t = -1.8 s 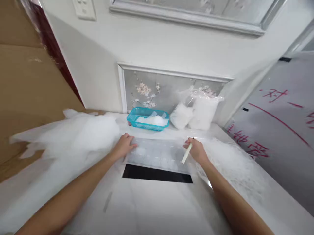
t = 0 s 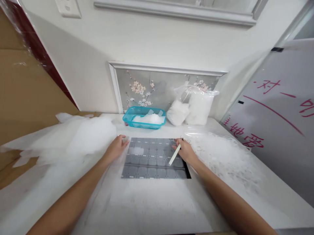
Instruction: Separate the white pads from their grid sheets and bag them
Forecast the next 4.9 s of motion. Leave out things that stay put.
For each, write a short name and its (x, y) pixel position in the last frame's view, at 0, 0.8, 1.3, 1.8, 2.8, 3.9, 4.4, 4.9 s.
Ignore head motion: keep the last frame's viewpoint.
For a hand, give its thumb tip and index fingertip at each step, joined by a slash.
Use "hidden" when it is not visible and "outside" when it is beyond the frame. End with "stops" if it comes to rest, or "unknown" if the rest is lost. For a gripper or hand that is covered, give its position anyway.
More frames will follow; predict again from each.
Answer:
white pen-shaped craft knife: (175, 154) (169, 159) (170, 160) (174, 165) (189, 152) (174, 132) (181, 149) (188, 146)
small white rounded pad: (138, 151) (138, 151) (135, 153) (154, 153) (157, 145) hidden hidden hidden
left hand: (129, 142)/(127, 139) (131, 153)/(132, 147) (128, 148)/(130, 138) (150, 163)/(157, 161) (138, 143)/(147, 140) (133, 145)/(132, 143) (133, 146)/(132, 137) (134, 142)/(134, 133)
right hand: (174, 146)/(177, 147) (168, 151)/(171, 152) (169, 151)/(173, 152) (159, 156)/(154, 154) (174, 142)/(160, 145) (169, 126)/(172, 130) (174, 143)/(181, 141) (178, 143)/(187, 142)

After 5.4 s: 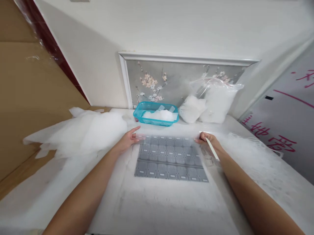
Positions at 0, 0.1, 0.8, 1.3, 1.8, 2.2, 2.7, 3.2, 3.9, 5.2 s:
translucent white grid sheet: (168, 181) (168, 180) (167, 170) (168, 175) (162, 171) (162, 172) (169, 173) (161, 174) stops
white pen-shaped craft knife: (211, 148) (211, 147) (199, 135) (194, 142) (205, 180) (232, 231) (240, 169) (225, 143) (215, 155) (201, 153)
small stack of white pads: hidden hidden hidden hidden hidden hidden hidden hidden (193, 146) (185, 144)
left hand: (141, 140)/(140, 127) (140, 139)/(142, 134) (142, 127)/(142, 125) (141, 130)/(140, 130) (141, 132)/(138, 133) (141, 131)/(139, 132) (159, 151)/(160, 141) (116, 177)/(123, 161) (191, 176)/(192, 159) (188, 173)/(182, 154)
right hand: (195, 140)/(206, 141) (195, 140)/(206, 141) (191, 130)/(200, 131) (190, 137)/(196, 138) (197, 171)/(205, 167) (206, 227)/(219, 210) (221, 161)/(209, 170) (207, 136)/(206, 138) (199, 153)/(202, 154) (189, 153)/(191, 155)

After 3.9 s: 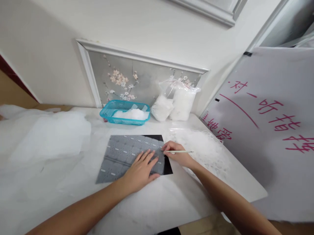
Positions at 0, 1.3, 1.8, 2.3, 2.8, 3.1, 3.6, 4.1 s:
white pen-shaped craft knife: (178, 151) (167, 151) (162, 163) (169, 161) (180, 152) (171, 154) (168, 154) (159, 164)
small stack of white pads: (160, 146) (154, 144) (154, 144) (153, 144) (154, 145) (154, 144) stops
left hand: (158, 175)/(159, 157) (156, 172)/(151, 154) (155, 173)/(152, 154) (152, 162)/(153, 155) (150, 168)/(149, 163) (146, 175)/(149, 160) stops
right hand: (165, 151)/(168, 152) (156, 152)/(158, 154) (154, 155)/(154, 156) (153, 158)/(159, 161) (162, 153)/(164, 155) (160, 154)/(160, 154) (157, 154)/(159, 155) (154, 153)/(152, 154)

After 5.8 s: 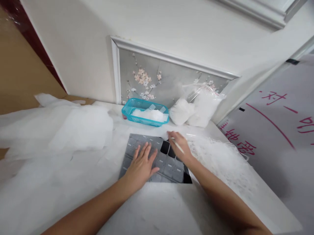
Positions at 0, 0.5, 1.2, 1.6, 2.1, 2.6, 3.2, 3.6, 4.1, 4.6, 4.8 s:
white pen-shaped craft knife: (177, 146) (170, 150) (166, 153) (183, 128) (175, 139) (165, 150) (157, 162) (196, 123) (150, 114) (158, 141) (157, 141)
small stack of white pads: (166, 136) (158, 142) (157, 144) (173, 125) (163, 130) (151, 143) (153, 140) (179, 127) (138, 115) hidden hidden
left hand: (158, 168)/(157, 152) (155, 169)/(154, 152) (154, 170)/(154, 153) (154, 171)/(154, 153) (155, 179)/(154, 159) (150, 168)/(148, 152) (149, 169)/(149, 154) (148, 169)/(147, 152) (140, 167)/(140, 153) (139, 155)/(139, 147) (138, 155)/(139, 148)
right hand: (171, 137)/(169, 137) (160, 150)/(163, 152) (158, 152)/(157, 153) (176, 126)/(176, 129) (165, 133)/(163, 131) (153, 151)/(156, 153) (153, 150)/(150, 149) (180, 121)/(184, 124) (144, 114)/(146, 115) (145, 142)/(147, 144) (145, 142)/(148, 145)

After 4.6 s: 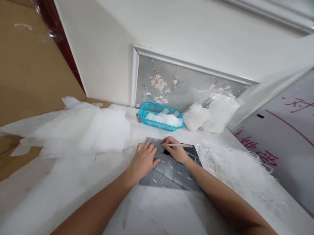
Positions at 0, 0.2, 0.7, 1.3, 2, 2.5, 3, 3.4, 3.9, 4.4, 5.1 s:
white pen-shaped craft knife: (177, 145) (175, 145) (175, 147) (178, 137) (179, 138) (170, 141) (169, 142) (168, 133) (187, 104) (172, 132) (186, 155)
small stack of white pads: hidden (158, 144) (158, 144) (165, 136) (163, 135) (154, 142) (154, 142) (154, 134) (165, 113) (159, 117) hidden
small white rounded pad: hidden hidden hidden hidden hidden hidden hidden hidden (160, 147) (160, 147) (168, 154)
left hand: (158, 158)/(157, 150) (156, 157)/(157, 150) (155, 160)/(157, 151) (155, 159)/(158, 151) (154, 159)/(153, 147) (153, 160)/(154, 150) (152, 160)/(154, 149) (152, 159)/(154, 149) (151, 160)/(153, 150) (151, 159)/(154, 150) (163, 153)/(165, 144)
right hand: (164, 145)/(166, 147) (164, 145)/(166, 148) (162, 149)/(166, 152) (170, 137)/(170, 139) (168, 134)/(169, 137) (158, 147)/(162, 149) (157, 148)/(160, 149) (158, 135)/(159, 136) (173, 105)/(176, 108) (162, 136)/(163, 138) (168, 151)/(166, 152)

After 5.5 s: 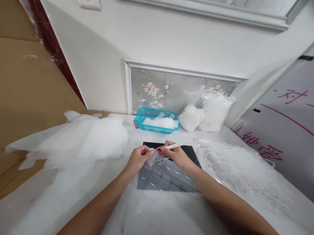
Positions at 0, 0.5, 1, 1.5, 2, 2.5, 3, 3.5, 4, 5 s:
white pen-shaped craft knife: (171, 146) (177, 153) (173, 161) (177, 144) (176, 145) (187, 138) (191, 136) (192, 136) (191, 134) hidden
small white rounded pad: (153, 157) (154, 157) (154, 159) (154, 152) (156, 154) (150, 147) (154, 149) (157, 130) (152, 116) hidden
left hand: (155, 151)/(152, 154) (157, 153)/(153, 156) (159, 155)/(154, 159) (154, 152)/(152, 146) (155, 153)/(159, 148) (149, 148)/(149, 144) (150, 147)/(150, 144) (152, 131)/(150, 126) (149, 120)/(149, 117) (159, 137)/(154, 138)
right hand: (162, 148)/(166, 151) (161, 152)/(163, 155) (163, 150)/(159, 150) (163, 149)/(167, 151) (165, 151)/(168, 154) (176, 137)/(179, 139) (178, 136)/(180, 139) (182, 134)/(182, 138) (182, 134)/(182, 137) (192, 140)/(191, 139)

